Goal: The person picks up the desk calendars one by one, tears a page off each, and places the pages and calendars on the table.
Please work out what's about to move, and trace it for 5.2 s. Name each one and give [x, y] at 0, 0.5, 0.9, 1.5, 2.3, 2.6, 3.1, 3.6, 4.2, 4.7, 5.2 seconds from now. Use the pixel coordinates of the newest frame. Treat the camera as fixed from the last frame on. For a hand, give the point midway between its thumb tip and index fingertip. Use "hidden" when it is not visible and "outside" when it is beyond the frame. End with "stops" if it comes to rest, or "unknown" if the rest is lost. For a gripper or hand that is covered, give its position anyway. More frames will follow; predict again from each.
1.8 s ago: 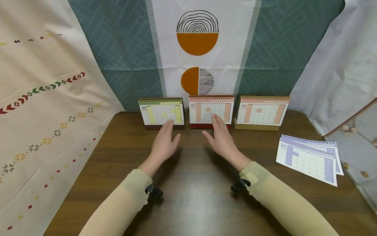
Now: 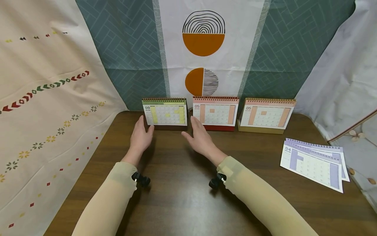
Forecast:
green desk calendar: [166, 113] [166, 113] [165, 114] [165, 116] [166, 126] [167, 129] [171, 133] [182, 136] [201, 136] [214, 134] [215, 133]
green September calendar page: [166, 113] [166, 113] [165, 113] [165, 115] [166, 125] [167, 129] [171, 133] [182, 135] [201, 135] [214, 132] [215, 131]
left hand: [144, 120] [145, 118] [146, 118] [147, 122] [147, 133] [147, 138] [151, 143] [161, 146] [179, 145] [191, 142] [191, 141]
right hand: [185, 124] [182, 124] [181, 123] [181, 124] [184, 133] [186, 137] [190, 142] [202, 146] [220, 147] [234, 146] [236, 144]

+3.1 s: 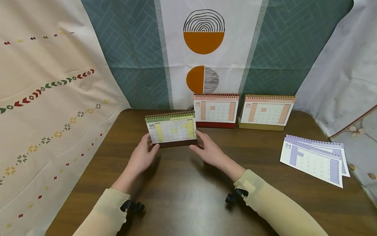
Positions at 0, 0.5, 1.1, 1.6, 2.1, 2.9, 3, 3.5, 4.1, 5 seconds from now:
green desk calendar: [172, 129] [183, 132] [202, 132] [214, 130] stops
green September calendar page: [172, 128] [183, 131] [202, 130] [214, 128] [215, 127] stops
left hand: [153, 139] [163, 142] [180, 141] [191, 138] stops
right hand: [191, 137] [202, 141] [220, 143] [233, 141] [236, 139] [236, 138] [236, 138] [237, 138] [237, 137] [235, 133]

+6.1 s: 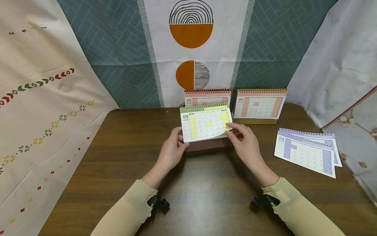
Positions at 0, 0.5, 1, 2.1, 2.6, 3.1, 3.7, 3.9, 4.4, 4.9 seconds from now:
green desk calendar: [207, 128] [206, 129] [208, 130] [209, 129] [209, 132] [210, 133] [208, 136] [205, 139] [209, 139] [208, 137]
green September calendar page: [207, 122] [205, 114] [206, 112] [208, 123] [209, 117] [211, 119] [202, 121] [201, 122] [206, 122] [230, 109]
left hand: [185, 136] [184, 135] [185, 137] [185, 137] [188, 137] [186, 136] [185, 139] [187, 141] [188, 144] [187, 144]
right hand: [225, 129] [230, 118] [233, 117] [225, 127] [211, 126] [215, 126] [206, 129] [201, 129] [213, 124] [234, 98]

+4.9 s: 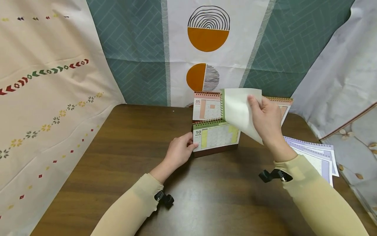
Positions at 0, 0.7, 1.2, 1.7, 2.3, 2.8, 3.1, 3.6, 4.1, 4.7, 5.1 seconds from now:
green September calendar page: [242, 112] [266, 106] [276, 105] [303, 102] [306, 115] [312, 124] [308, 125] [298, 132] [291, 144] [292, 151] [292, 151]
right hand: [247, 101] [280, 92] [291, 90] [320, 88] [316, 103] [326, 117] [316, 119] [304, 132] [291, 150] [287, 159] [283, 159]

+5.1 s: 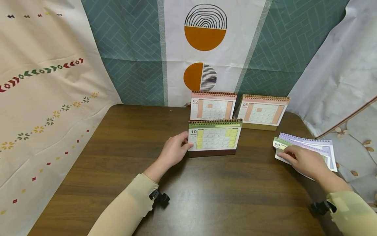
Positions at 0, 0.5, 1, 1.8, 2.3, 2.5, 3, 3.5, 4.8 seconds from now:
green desk calendar: [214, 138] [214, 138] [214, 137] [214, 138] [208, 137] [202, 137] [190, 135] [179, 133] [168, 125]
green September calendar page: [289, 149] [292, 155] [304, 161] stops
left hand: [192, 142] [192, 142] [191, 142] [188, 141] [185, 143] [180, 142] [167, 140] [157, 137] [146, 130]
right hand: [281, 157] [279, 155] [263, 143] [233, 142] [226, 144] [221, 144] [209, 143] [199, 141] [188, 130]

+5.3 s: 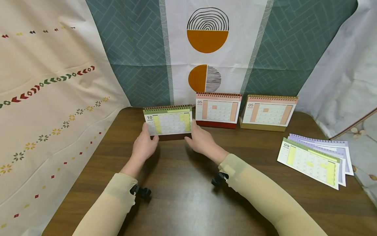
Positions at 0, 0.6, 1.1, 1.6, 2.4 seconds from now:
green desk calendar: [168, 123] [167, 116] [168, 111] [170, 110] [172, 110]
left hand: [148, 129] [147, 121] [150, 116] [151, 114] [153, 113]
right hand: [188, 128] [185, 121] [186, 116] stops

